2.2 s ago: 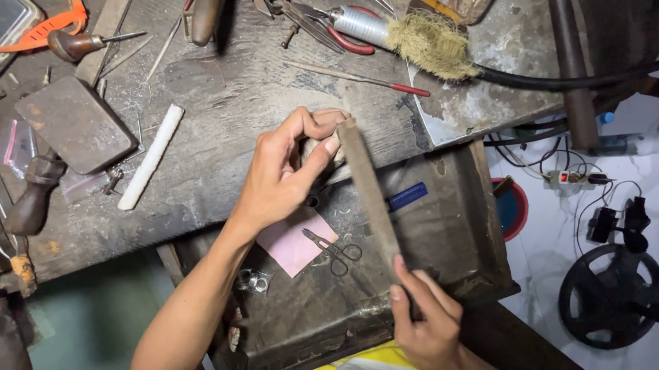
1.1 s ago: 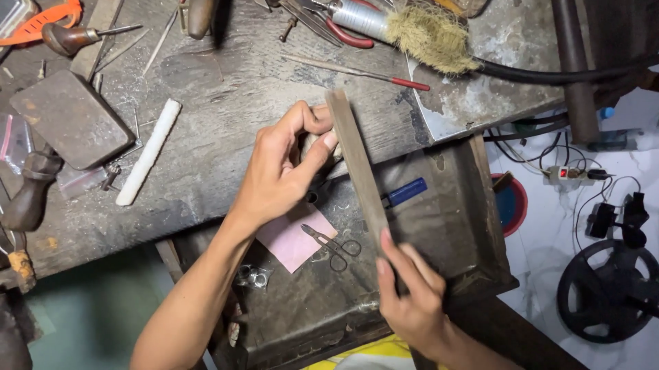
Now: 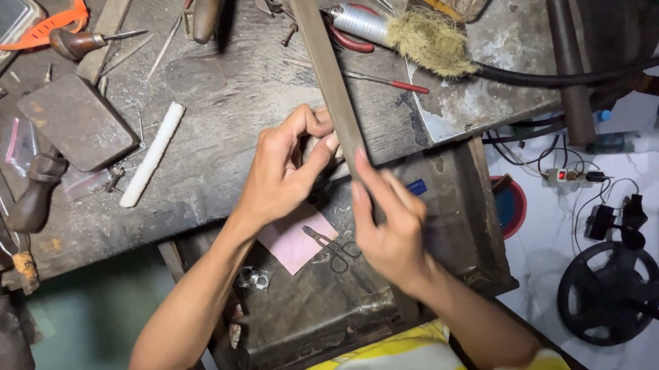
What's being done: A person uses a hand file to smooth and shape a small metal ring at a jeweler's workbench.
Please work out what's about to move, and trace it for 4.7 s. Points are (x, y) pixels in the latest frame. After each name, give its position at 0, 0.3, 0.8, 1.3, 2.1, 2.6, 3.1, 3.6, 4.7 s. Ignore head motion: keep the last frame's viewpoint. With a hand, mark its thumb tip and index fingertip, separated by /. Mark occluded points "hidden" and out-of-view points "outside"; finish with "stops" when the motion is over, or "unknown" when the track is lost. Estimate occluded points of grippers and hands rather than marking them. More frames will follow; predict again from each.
large flat metal hand file: (339, 103) (352, 89) (361, 183) (363, 135) (348, 78) (366, 177) (372, 127) (342, 105) (340, 86)
right hand: (353, 185)/(360, 155) (367, 171)/(368, 141) (372, 242)/(376, 213) (380, 217)/(386, 189) (362, 171)/(365, 141) (373, 236)/(378, 208) (382, 215)/(390, 186) (357, 193)/(363, 163) (359, 172)/(356, 146)

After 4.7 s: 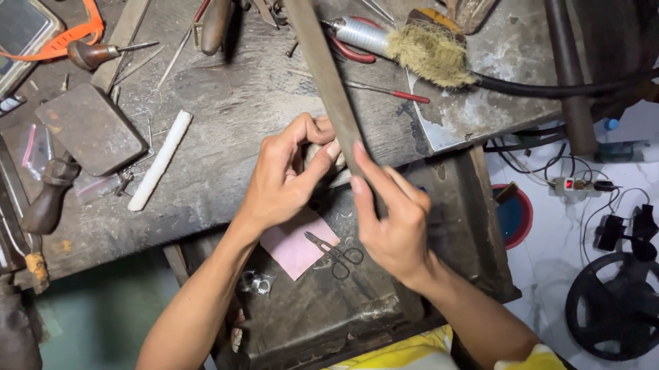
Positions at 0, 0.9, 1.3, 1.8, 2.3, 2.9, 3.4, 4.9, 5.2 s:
large flat metal hand file: (336, 98) (347, 95) (389, 224) (363, 229) stops
small silver ring: hidden (342, 139) (337, 135) (301, 169) (316, 226) (313, 232) (312, 236) (323, 124) (325, 125)
wide paintbrush with yellow handle: (431, 45) (431, 45) (431, 45) (431, 45) (438, 61) (339, 242) (345, 231) (384, 71) (384, 71)
left hand: (336, 146)/(327, 152) (336, 145)/(321, 152) (330, 145)/(322, 145) (296, 187)/(288, 176) (319, 243)/(312, 206) (310, 249)/(315, 237) (316, 243)/(310, 227) (326, 139)/(319, 106) (326, 142)/(318, 108)
right hand: (359, 178)/(355, 154) (366, 178)/(369, 149) (394, 261)/(412, 237) (489, 27)/outside (442, 70)/(466, 49) (351, 256)/(366, 219) (361, 249)/(379, 216) (329, 127)/(325, 112) (329, 129)/(324, 113)

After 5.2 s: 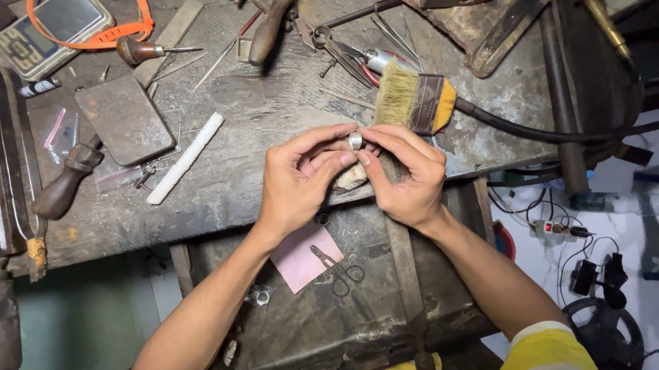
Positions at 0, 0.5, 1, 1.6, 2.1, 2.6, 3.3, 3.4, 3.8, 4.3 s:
left hand: (353, 157)/(348, 125) (354, 156)/(350, 126) (353, 156)/(351, 130) (348, 151)/(353, 136) stops
right hand: (361, 145)/(359, 130) (358, 143)/(357, 128) (358, 146)/(360, 132) (359, 148)/(364, 136) stops

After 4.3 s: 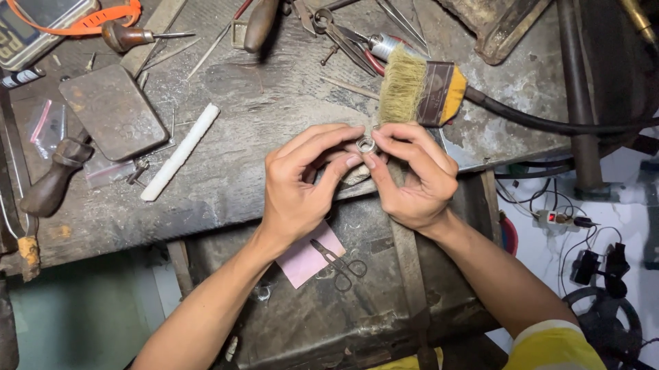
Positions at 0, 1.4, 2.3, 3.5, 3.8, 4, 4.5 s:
large flat metal hand file: (406, 238) (406, 238) (406, 238) (407, 236) (422, 241) (415, 251) (422, 253)
small silver ring: (366, 145) (363, 150) (371, 162) (372, 142) stops
left hand: (354, 151)/(358, 130) (360, 157)/(360, 138) (370, 168)/(371, 147) (367, 149)/(360, 149) (364, 155)/(364, 136) (364, 153)/(356, 147) (364, 151)/(349, 159)
right hand: (366, 145)/(373, 135) (366, 149)/(370, 141) (371, 166)/(377, 165) (406, 294)/(414, 259) (431, 295)/(431, 266) (426, 299)/(423, 270) (434, 300)/(431, 274)

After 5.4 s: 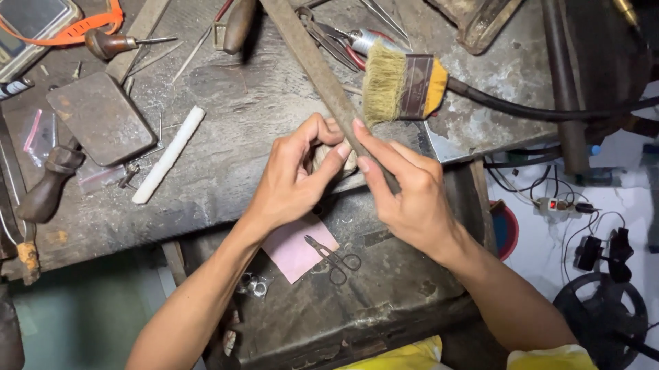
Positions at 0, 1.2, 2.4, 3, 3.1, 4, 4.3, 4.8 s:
large flat metal hand file: (329, 90) (330, 90) (345, 93) (396, 201) (372, 161) (409, 228) (337, 105) (400, 188)
right hand: (363, 160)/(358, 124) (364, 159)/(359, 124) (377, 166)/(374, 133) (411, 254)/(415, 216) (393, 221)/(395, 182) (426, 278)/(422, 248) (369, 176)/(366, 141) (420, 245)/(421, 214)

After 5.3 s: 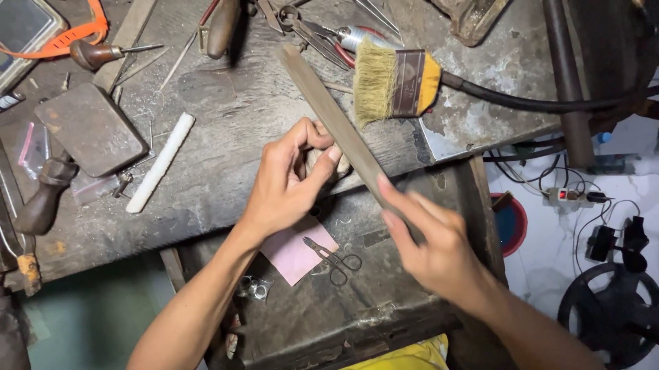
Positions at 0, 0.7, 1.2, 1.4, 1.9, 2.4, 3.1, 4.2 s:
large flat metal hand file: (356, 151) (404, 229) (318, 99) (335, 100) (395, 210) (372, 137) (379, 191) (378, 199)
small silver ring: hidden hidden hidden (343, 141) (342, 139) (342, 136) (332, 183) (332, 179)
left hand: (337, 150)/(321, 160) (336, 150)/(322, 155) (338, 151)/(324, 160) (338, 149)/(327, 157) (339, 150)/(325, 159) (335, 146)/(330, 132) (331, 194)/(333, 170) (320, 181)/(327, 171)
right hand: (383, 217)/(381, 181) (425, 278)/(421, 253) (351, 165)/(344, 129) (371, 172)/(366, 139) (415, 262)/(412, 228) (390, 203)/(397, 170) (363, 211)/(377, 174) (331, 185)/(339, 165)

